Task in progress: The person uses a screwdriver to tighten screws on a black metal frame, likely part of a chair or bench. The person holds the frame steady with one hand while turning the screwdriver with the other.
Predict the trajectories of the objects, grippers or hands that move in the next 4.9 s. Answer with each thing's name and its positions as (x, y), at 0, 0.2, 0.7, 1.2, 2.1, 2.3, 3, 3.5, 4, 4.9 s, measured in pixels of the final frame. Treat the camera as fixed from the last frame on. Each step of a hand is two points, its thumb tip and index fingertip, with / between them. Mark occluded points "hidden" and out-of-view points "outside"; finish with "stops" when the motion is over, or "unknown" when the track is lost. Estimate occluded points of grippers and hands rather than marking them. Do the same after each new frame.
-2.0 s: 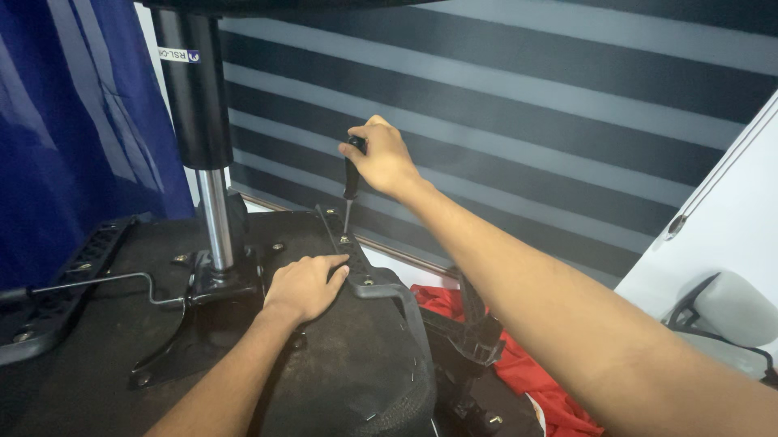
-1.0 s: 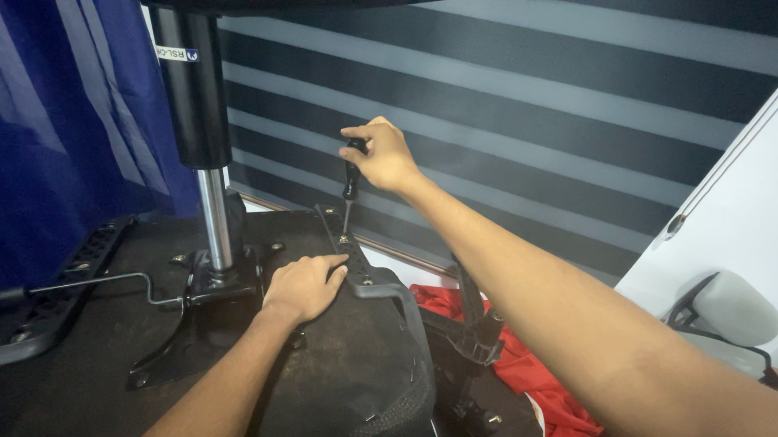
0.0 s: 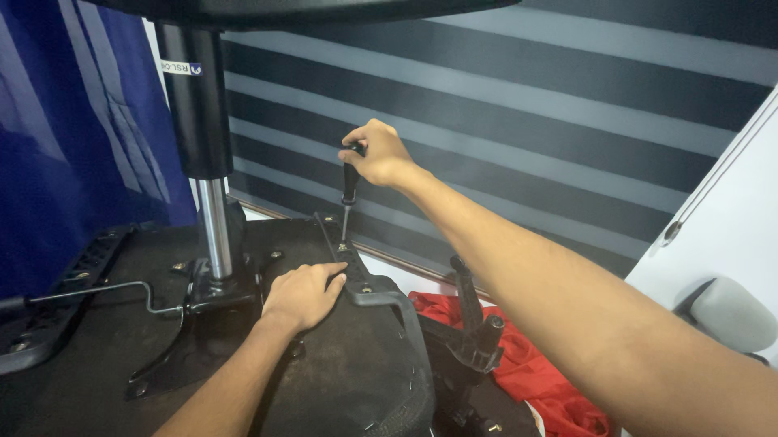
right hand: (343, 155)/(349, 145) (350, 156)/(343, 131) (341, 152)/(349, 142) (345, 157)/(340, 136) (355, 155)/(347, 139) (342, 152)/(353, 135) (351, 159)/(357, 131) (343, 153)/(352, 141) (366, 160)/(341, 142) (342, 157)/(347, 144)

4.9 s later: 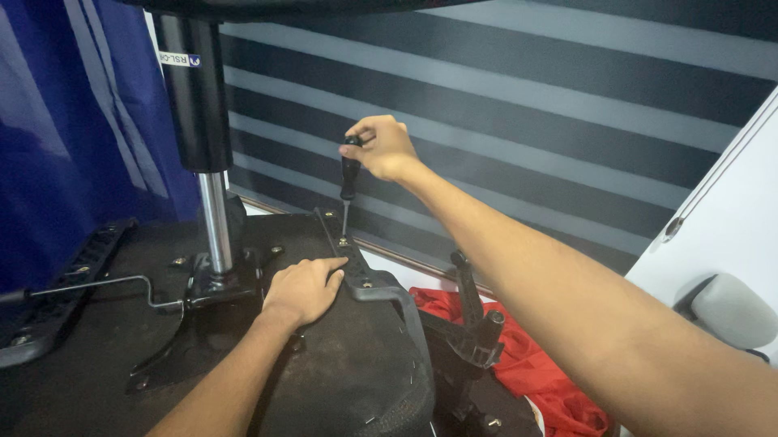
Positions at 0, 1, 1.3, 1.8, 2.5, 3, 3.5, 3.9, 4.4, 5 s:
right hand: (343, 150)/(348, 138) (349, 152)/(346, 132) (343, 147)/(350, 134) (350, 153)/(347, 138) (354, 151)/(356, 135) (346, 148)/(348, 137) (350, 152)/(354, 134) (348, 152)/(357, 137) (369, 157)/(364, 131) (352, 154)/(359, 135)

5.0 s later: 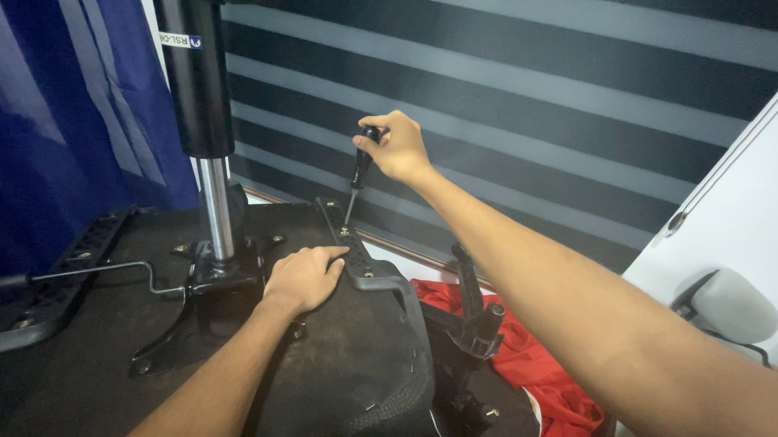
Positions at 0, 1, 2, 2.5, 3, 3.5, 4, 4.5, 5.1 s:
black-handled screwdriver: (359, 177) (352, 176) (354, 177) (355, 172) (345, 172) (350, 170) (343, 173) (350, 173) (352, 174)
right hand: (353, 141)/(361, 121) (352, 140)/(360, 114) (357, 140)/(346, 119) (343, 133)/(352, 114) (342, 135)/(342, 108) (334, 134)/(351, 117) (337, 137)/(329, 121) (341, 136)/(343, 120) (337, 134)/(347, 121)

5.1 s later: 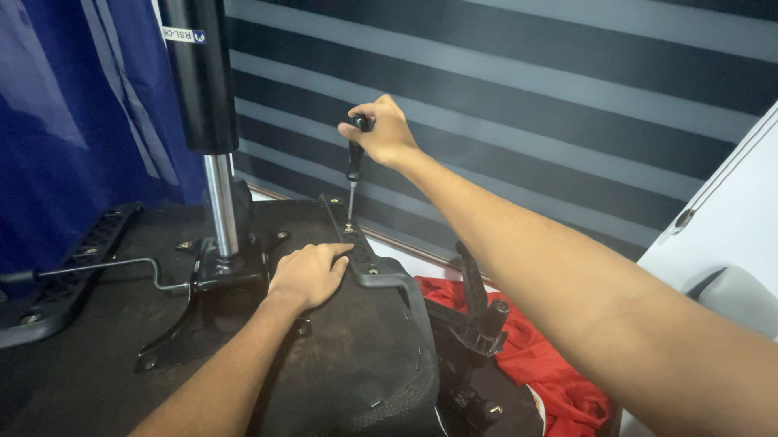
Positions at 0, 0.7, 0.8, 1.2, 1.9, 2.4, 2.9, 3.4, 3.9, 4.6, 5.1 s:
black-handled screwdriver: (355, 170) (352, 170) (354, 171) (354, 169) (353, 173) (357, 172) (355, 171) (354, 171) (347, 172) (357, 172) (370, 158)
right hand: (340, 130)/(351, 117) (337, 127)/(346, 116) (341, 134)/(351, 118) (353, 134)/(344, 108) (341, 138)/(347, 124) (348, 132)/(354, 114) (358, 135)/(349, 112) (345, 133)/(349, 115) (340, 133)/(332, 115) (357, 134)/(354, 120) (400, 135)/(405, 121)

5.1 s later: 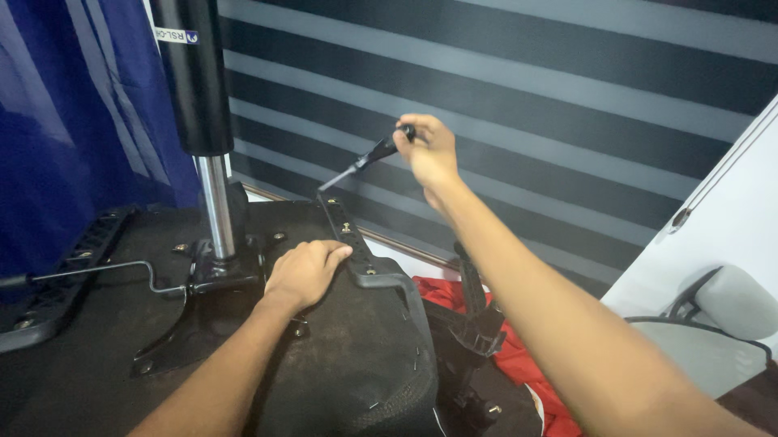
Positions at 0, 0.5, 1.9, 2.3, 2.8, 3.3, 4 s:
black-handled screwdriver: (368, 159) (304, 219) (321, 234) (324, 240) (314, 228) (294, 228) (298, 240)
small brass screw: (346, 227) hidden hidden (346, 224) (369, 209) (332, 220) (287, 254)
left hand: (347, 249)/(344, 251) (292, 201)/(304, 255) (331, 221)/(332, 255) (335, 224)/(333, 259) (324, 217)/(330, 253) (292, 208)/(314, 230) (282, 224)/(307, 230)
right hand: (397, 136)/(402, 122) (338, 227)/(349, 227) (341, 217)/(352, 217) (344, 215)/(351, 216) (371, 199)/(368, 201) (332, 232)/(334, 221) (295, 272)/(287, 267)

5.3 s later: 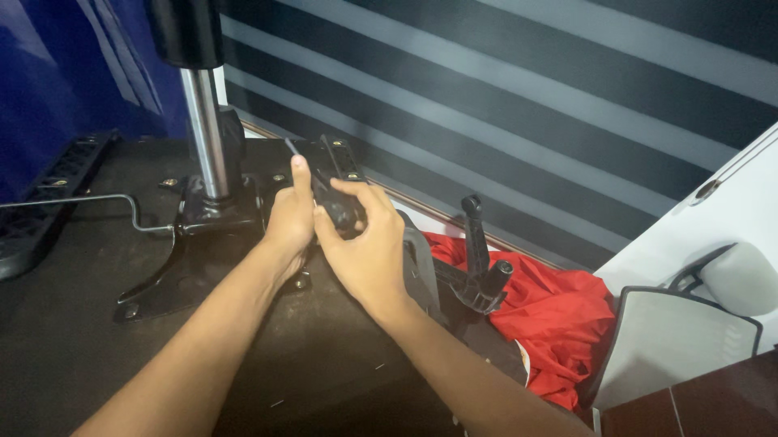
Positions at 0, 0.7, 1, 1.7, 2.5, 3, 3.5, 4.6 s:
black-handled screwdriver: (321, 186) (386, 158) (366, 150) (341, 106) (318, 112) (312, 114) (306, 111) (302, 110)
left hand: (296, 160)/(334, 195) (345, 190)/(349, 202) (348, 198)/(342, 209) (352, 212)/(344, 226) (351, 211)/(346, 227) (352, 210)/(345, 224) (350, 212)/(345, 227) (347, 217)/(339, 232)
right hand: (322, 214)/(333, 185) (428, 135)/(423, 144) (408, 116)/(408, 127) (338, 85)/(368, 56) (312, 92)/(335, 54) (305, 93)/(329, 58) (299, 82)/(327, 51) (287, 72)/(308, 61)

